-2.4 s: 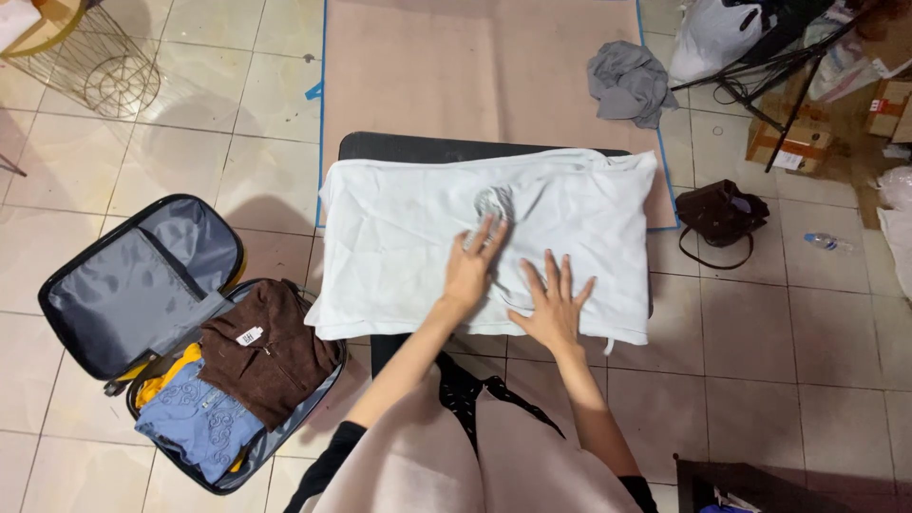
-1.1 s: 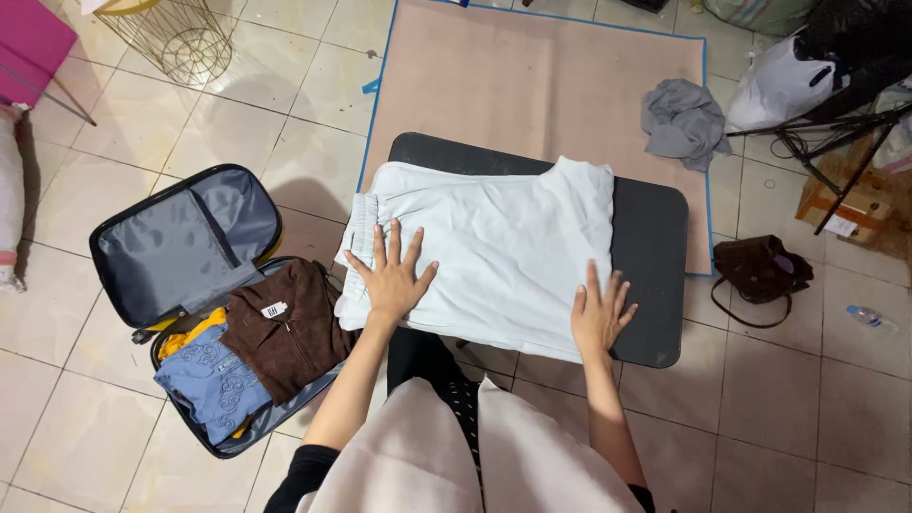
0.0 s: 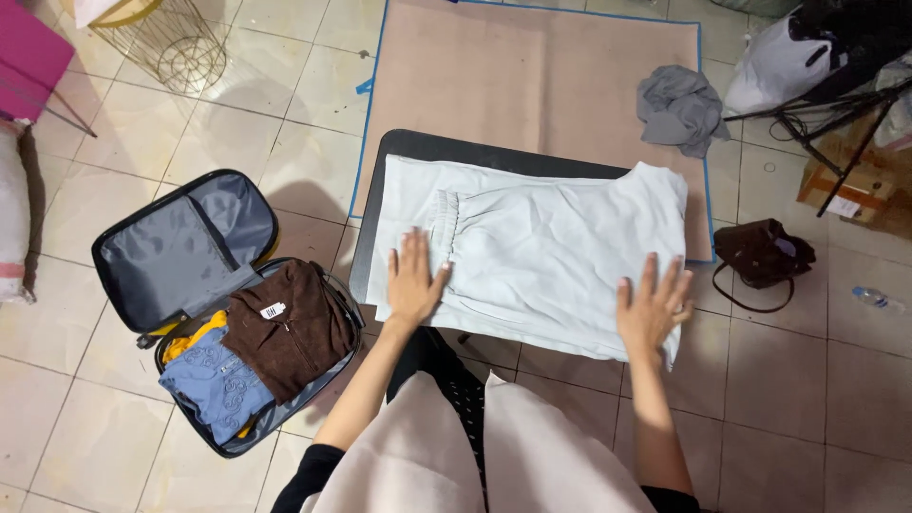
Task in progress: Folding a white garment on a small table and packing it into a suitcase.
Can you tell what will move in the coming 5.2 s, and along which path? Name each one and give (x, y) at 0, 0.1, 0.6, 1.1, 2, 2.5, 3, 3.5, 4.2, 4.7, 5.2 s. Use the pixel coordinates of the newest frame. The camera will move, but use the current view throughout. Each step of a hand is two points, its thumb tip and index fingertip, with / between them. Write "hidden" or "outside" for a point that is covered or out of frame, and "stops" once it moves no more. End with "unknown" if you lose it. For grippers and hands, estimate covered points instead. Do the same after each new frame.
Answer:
left hand: (449, 262)/(420, 228) (446, 262)/(413, 231) (448, 257)/(439, 231) (391, 255)/(382, 212) (447, 273)/(433, 235) (448, 273)/(433, 234) (449, 272)/(433, 233) (447, 266)/(429, 230) (426, 254)/(387, 229) (420, 252)/(389, 224) (417, 254)/(389, 221)
right hand: (625, 280)/(655, 254) (600, 283)/(626, 255) (588, 289)/(606, 265) (588, 289)/(605, 262) (569, 293)/(583, 267) (569, 290)/(584, 266) (570, 290)/(583, 265) (575, 294)/(589, 268) stops

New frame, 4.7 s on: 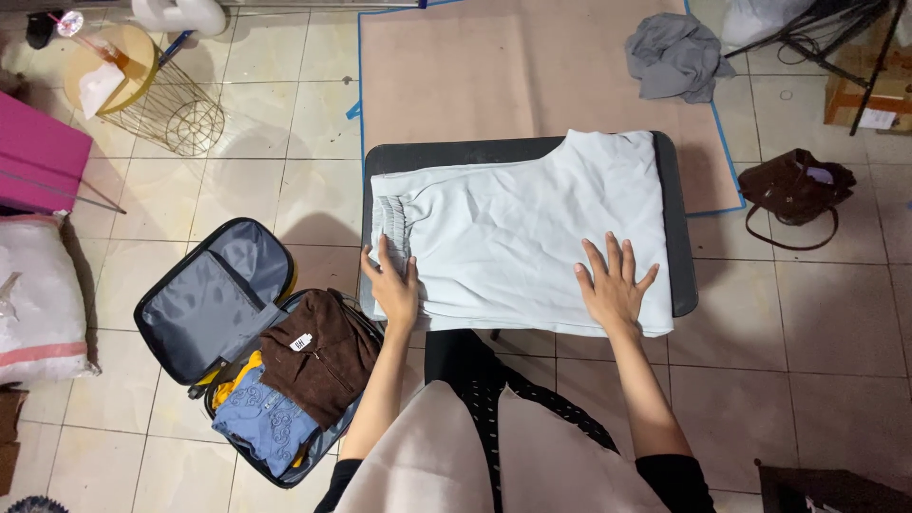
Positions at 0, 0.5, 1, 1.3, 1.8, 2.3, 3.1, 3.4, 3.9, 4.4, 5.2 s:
left hand: (413, 257)/(378, 235) (411, 259)/(379, 234) (387, 242)/(373, 199) (532, 271)/(526, 219) (487, 254)/(438, 233) (484, 307)/(461, 260) (478, 311)/(458, 269) (478, 314)/(459, 272) (450, 300)/(443, 268) (450, 275)/(426, 259) (477, 298)/(460, 251)
right hand: (576, 269)/(585, 243) (577, 268)/(586, 243) (578, 274)/(580, 250) (576, 276)/(581, 250) (569, 268)/(576, 247) (432, 210)/(430, 171) (522, 163)/(517, 125) (443, 203)/(437, 170) (453, 242)/(456, 206) (461, 280)/(471, 242) (542, 285)/(559, 252)

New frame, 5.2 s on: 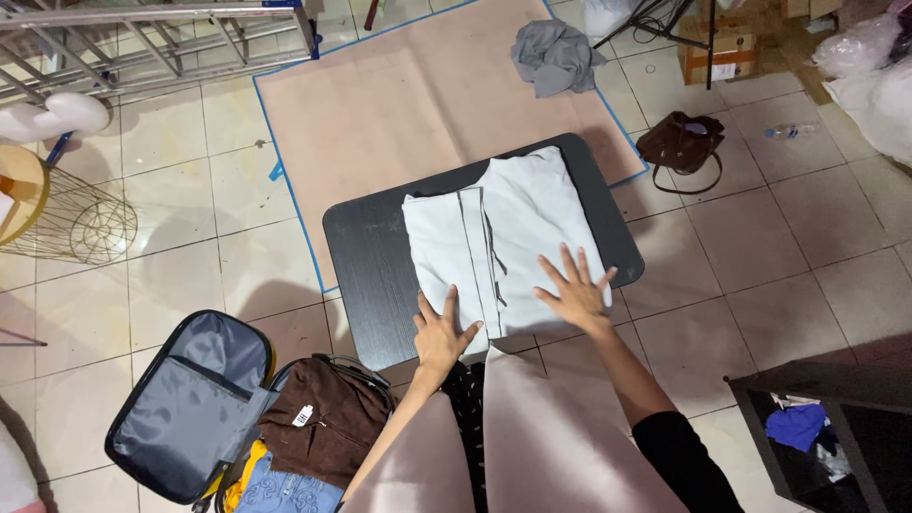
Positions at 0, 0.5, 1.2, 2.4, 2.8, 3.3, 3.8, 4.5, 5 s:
white pants with elastic waistband: (504, 249) (492, 249) (487, 249) (498, 248) (480, 241) (474, 247) (490, 252) stops
left hand: (481, 326)/(451, 286) (454, 325)/(431, 281) (457, 310)/(468, 270) (489, 333)/(481, 308) (454, 327)/(457, 310) (524, 327)/(536, 309) (505, 325)/(481, 273) (505, 328)/(481, 274) (488, 334)/(449, 299)
right hand: (532, 294)/(537, 258) (512, 301)/(518, 268) (509, 305)/(512, 281) (428, 262)/(408, 242) (420, 237)/(407, 227) (506, 227)/(488, 203) (484, 269)/(484, 232) (495, 285)/(496, 253) (506, 317)/(504, 290)

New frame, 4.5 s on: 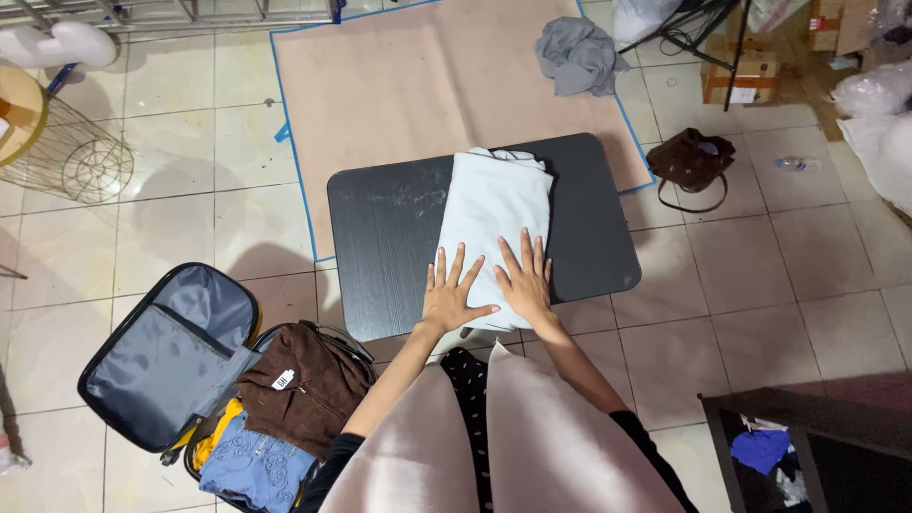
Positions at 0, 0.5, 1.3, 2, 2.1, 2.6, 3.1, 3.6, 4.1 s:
white pants with elastic waistband: (493, 238) (494, 241) (466, 245) (470, 246) (473, 245) (474, 239) (470, 250) (413, 324) (368, 401)
left hand: (498, 314)/(481, 258) (481, 318)/(446, 278) (425, 265)/(385, 246) (446, 273)/(383, 283) (459, 273)/(394, 270) (477, 272)/(408, 251) (450, 283)/(395, 260) (396, 364)/(334, 357) (366, 438)/(298, 452)
right hand: (493, 270)/(499, 238) (500, 303)/(503, 276) (488, 241)/(487, 208) (512, 225)/(511, 192) (512, 223)/(510, 187) (506, 222)/(500, 188) (499, 233)/(493, 207) (439, 299)/(426, 280) (389, 367)/(372, 353)

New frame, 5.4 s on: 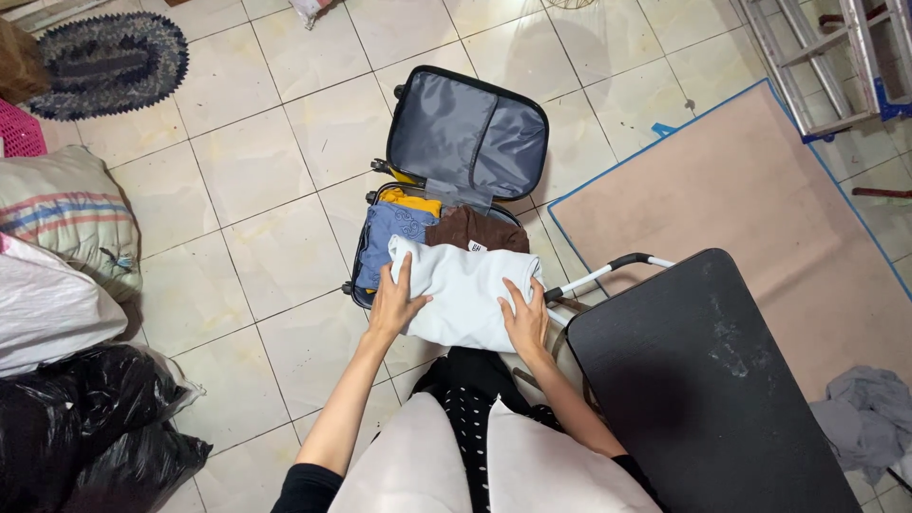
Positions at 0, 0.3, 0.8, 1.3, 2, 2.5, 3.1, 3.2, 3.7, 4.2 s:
white pants with elastic waistband: (463, 292) (466, 276) (457, 260) (454, 253) (458, 254) (465, 254) (457, 246) stops
left hand: (430, 300)/(407, 252) (434, 282)/(413, 233) (445, 289)/(416, 237) (442, 300)/(446, 235) (444, 297)/(454, 236) (437, 294)/(448, 236) (555, 294)/(586, 258) (608, 322)/(636, 288) (668, 425)/(693, 391) (670, 419)/(691, 395)
right hand: (500, 300)/(504, 279) (504, 288)/(510, 267) (497, 289)/(505, 257) (477, 306)/(468, 247) (480, 311)/(473, 255) (479, 305)/(484, 247) (571, 335)/(600, 306) (623, 370)/(662, 348) (667, 427)/(708, 428) (659, 428)/(700, 429)

